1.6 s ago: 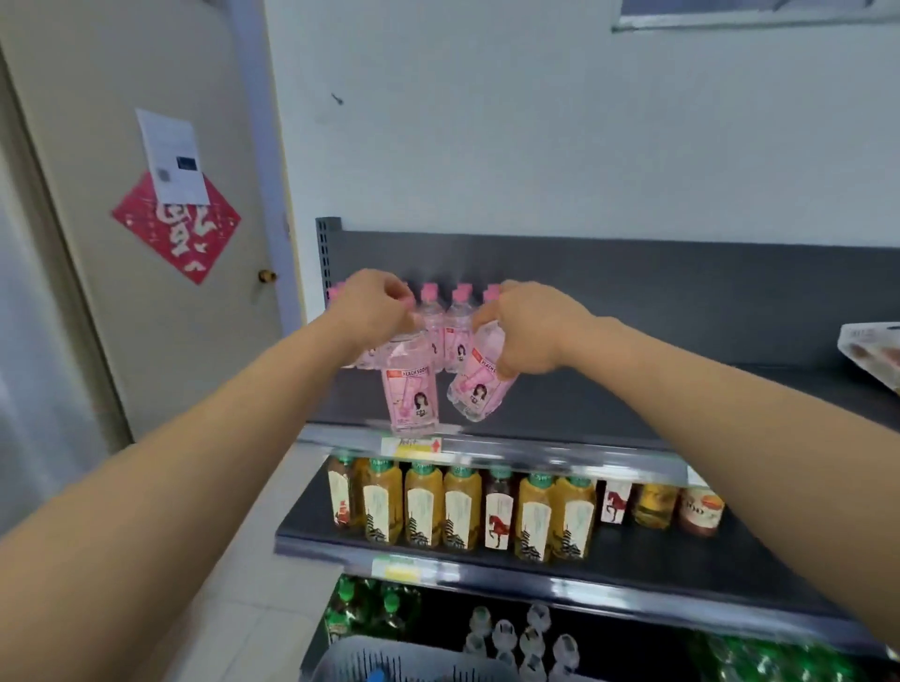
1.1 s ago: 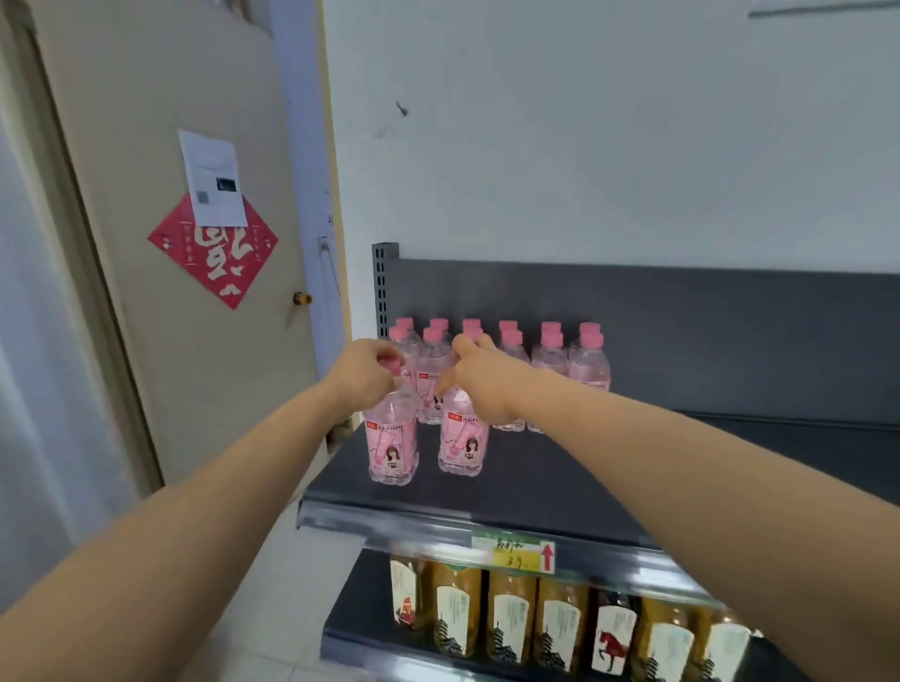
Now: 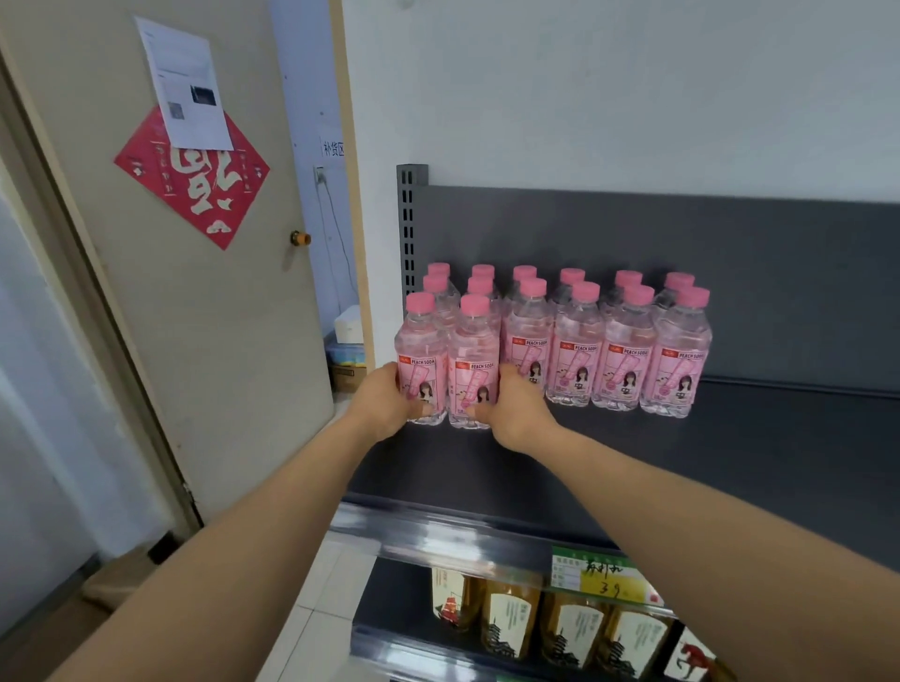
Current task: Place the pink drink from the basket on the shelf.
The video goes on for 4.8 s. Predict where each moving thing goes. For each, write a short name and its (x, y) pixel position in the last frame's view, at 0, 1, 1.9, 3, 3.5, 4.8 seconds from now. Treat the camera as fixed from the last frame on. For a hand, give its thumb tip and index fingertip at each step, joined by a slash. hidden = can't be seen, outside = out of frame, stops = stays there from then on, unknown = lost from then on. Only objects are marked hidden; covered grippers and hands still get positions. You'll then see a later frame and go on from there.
pink drink bottle: hidden outside outside outside outside (687, 494)
left hand: (433, 411)/(416, 381) outside outside outside outside (777, 422)/(753, 386)
right hand: (471, 407)/(489, 381) outside/(896, 645) outside outside outside outside

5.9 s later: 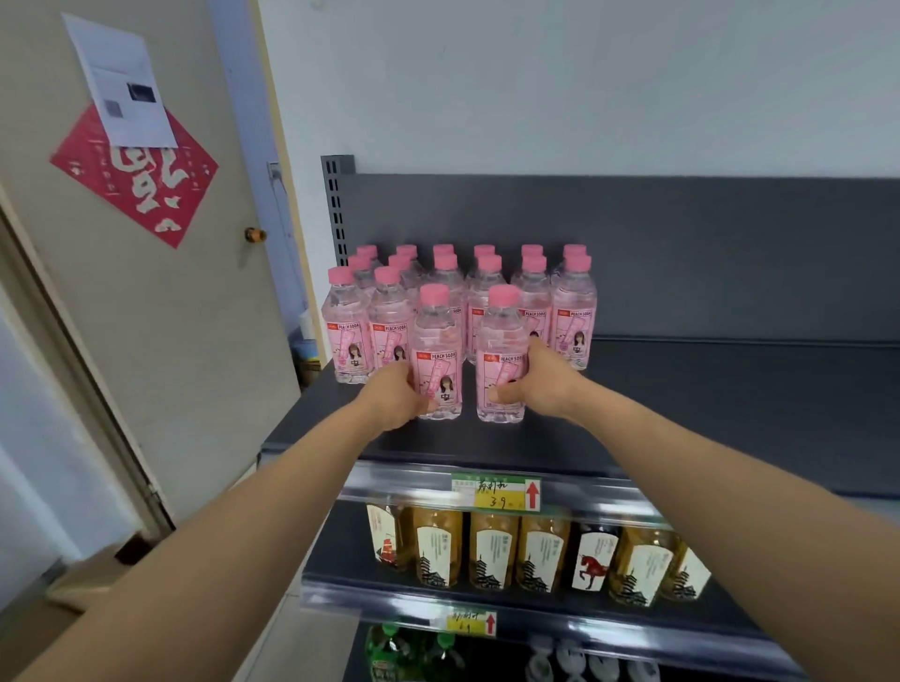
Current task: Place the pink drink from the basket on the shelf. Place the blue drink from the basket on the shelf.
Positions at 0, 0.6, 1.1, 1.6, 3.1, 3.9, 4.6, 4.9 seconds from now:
pink drink bottle: (437, 353) (435, 327) (448, 320) stops
pink drink bottle: (502, 354) (479, 328) (493, 328) stops
blue drink bottle: hidden hidden hidden outside outside outside (589, 519) (672, 403)
blue drink bottle: hidden hidden hidden outside outside outside (750, 550) (812, 433)
left hand: (435, 404)/(425, 392) (427, 368)/(410, 384) (450, 374)/(442, 379) (612, 507)/(602, 499) outside outside (571, 404)/(534, 397) (656, 317)/(631, 314)
right hand: (492, 396)/(500, 353) (471, 368)/(491, 347) (535, 380)/(525, 358) (664, 502)/(641, 487) outside outside (690, 482)/(695, 441) (756, 398)/(766, 354)

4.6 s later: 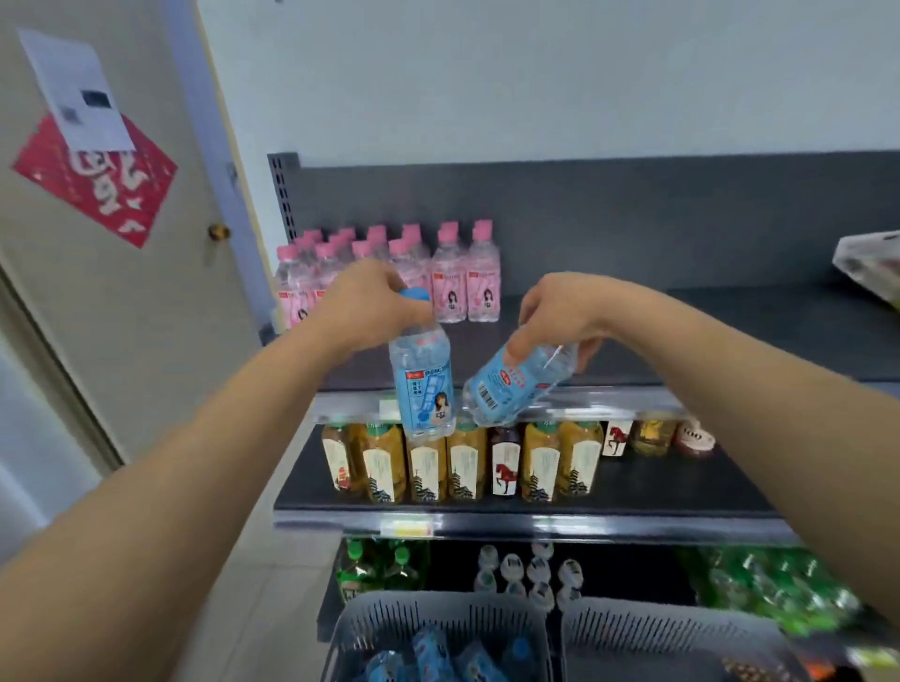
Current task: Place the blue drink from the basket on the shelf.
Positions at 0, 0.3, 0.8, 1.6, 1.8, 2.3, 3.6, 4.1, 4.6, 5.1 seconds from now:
blue drink bottle: (422, 368) (485, 305) (541, 305) (544, 298) (546, 291) (544, 269) (530, 257) stops
blue drink bottle: (517, 380) (568, 315) (618, 306) (609, 300) (602, 291) (580, 267) (561, 255) stops
blue drink bottle: outside outside outside outside outside outside outside outside outside (377, 670)
left hand: (429, 313)/(410, 314) (492, 257)/(479, 257) (542, 268)/(529, 264) (547, 335)/(529, 311) (548, 325)/(533, 304) (546, 307)/(530, 291) (559, 314)/(561, 302) (416, 599)/(412, 598) outside outside/(345, 680)
right hand: (505, 358)/(524, 339) (554, 305)/(571, 280) (622, 312)/(588, 285) (587, 329)/(613, 276) (586, 321)/(609, 293) (576, 304)/(582, 289) (570, 326)/(561, 317) (459, 580)/(460, 585) outside (437, 674)/(458, 674)

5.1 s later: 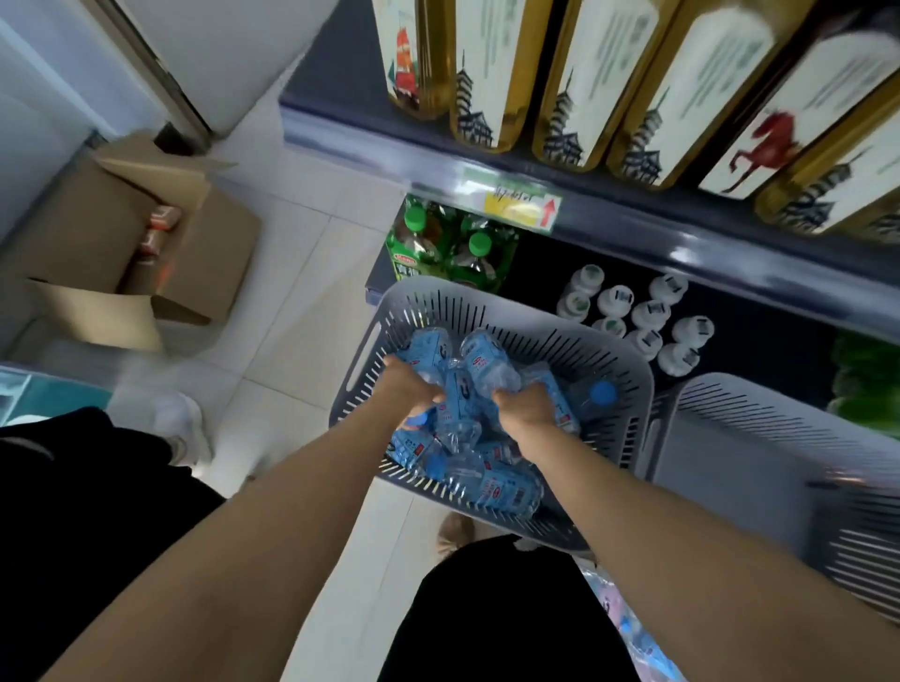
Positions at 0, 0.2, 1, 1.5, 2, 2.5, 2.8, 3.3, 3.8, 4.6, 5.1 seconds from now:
blue drink bottle: (491, 368) (510, 372) hidden hidden hidden hidden hidden hidden hidden hidden hidden
left hand: (441, 397)/(387, 358) (435, 385)/(407, 346) unknown
right hand: (495, 388)/(517, 391) (524, 346)/(551, 332) unknown

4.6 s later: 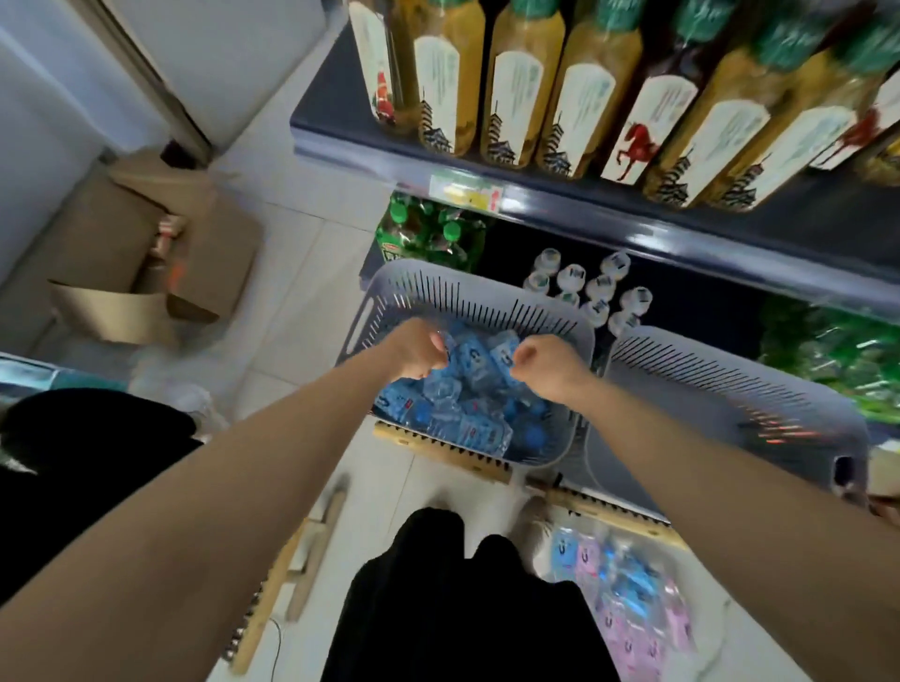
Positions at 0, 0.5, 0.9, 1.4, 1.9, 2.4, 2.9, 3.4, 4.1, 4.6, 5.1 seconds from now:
blue drink bottle: (443, 371) (440, 357) (445, 355) (463, 338) (472, 321) (541, 147) hidden outside outside outside outside
blue drink bottle: (506, 357) (512, 360) (512, 359) (511, 348) (516, 349) (704, 182) hidden hidden outside outside outside
left hand: (438, 362)/(440, 364) (445, 390)/(434, 391) (463, 375)/(433, 386) (469, 352)/(432, 338) (479, 312)/(445, 316) (588, 102)/(514, 50) unknown
right hand: (515, 368)/(521, 375) (512, 391)/(525, 389) (512, 393)/(532, 385) (501, 362)/(524, 372) (545, 320)/(544, 309) (755, 80)/outside unknown

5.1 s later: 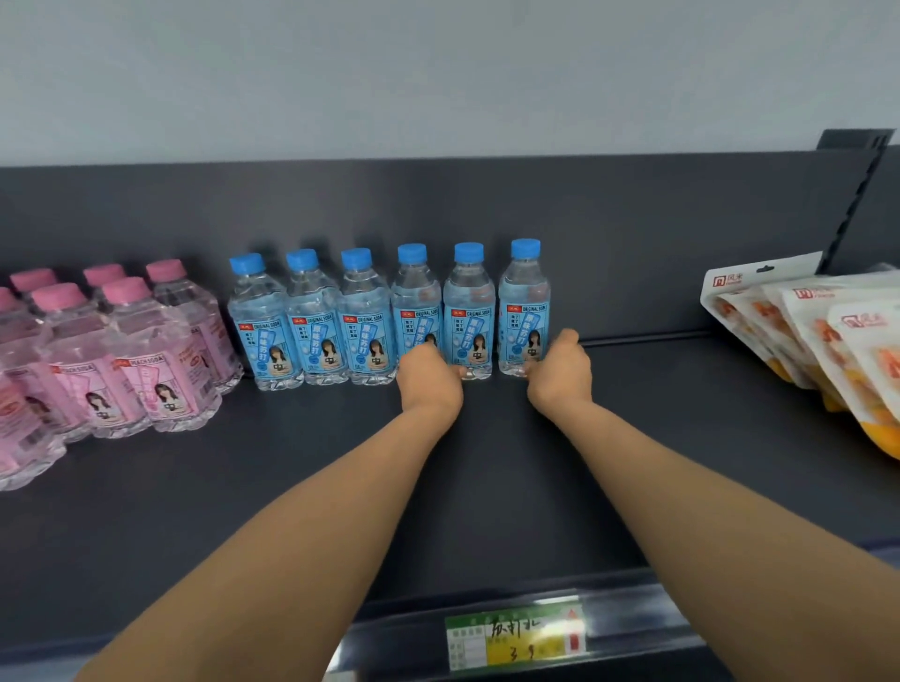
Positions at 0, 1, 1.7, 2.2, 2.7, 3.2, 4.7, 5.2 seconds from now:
blue drink bottle: hidden hidden outside outside outside outside (184, 457) (192, 419)
blue drink bottle: hidden hidden outside outside outside outside (320, 446) (324, 403)
left hand: (459, 365)/(445, 365) outside outside outside outside outside (232, 474)/(198, 412) (222, 478)/(199, 426)
right hand: (534, 365)/(554, 348) outside outside outside outside outside (312, 460)/(338, 370) (315, 453)/(362, 393)

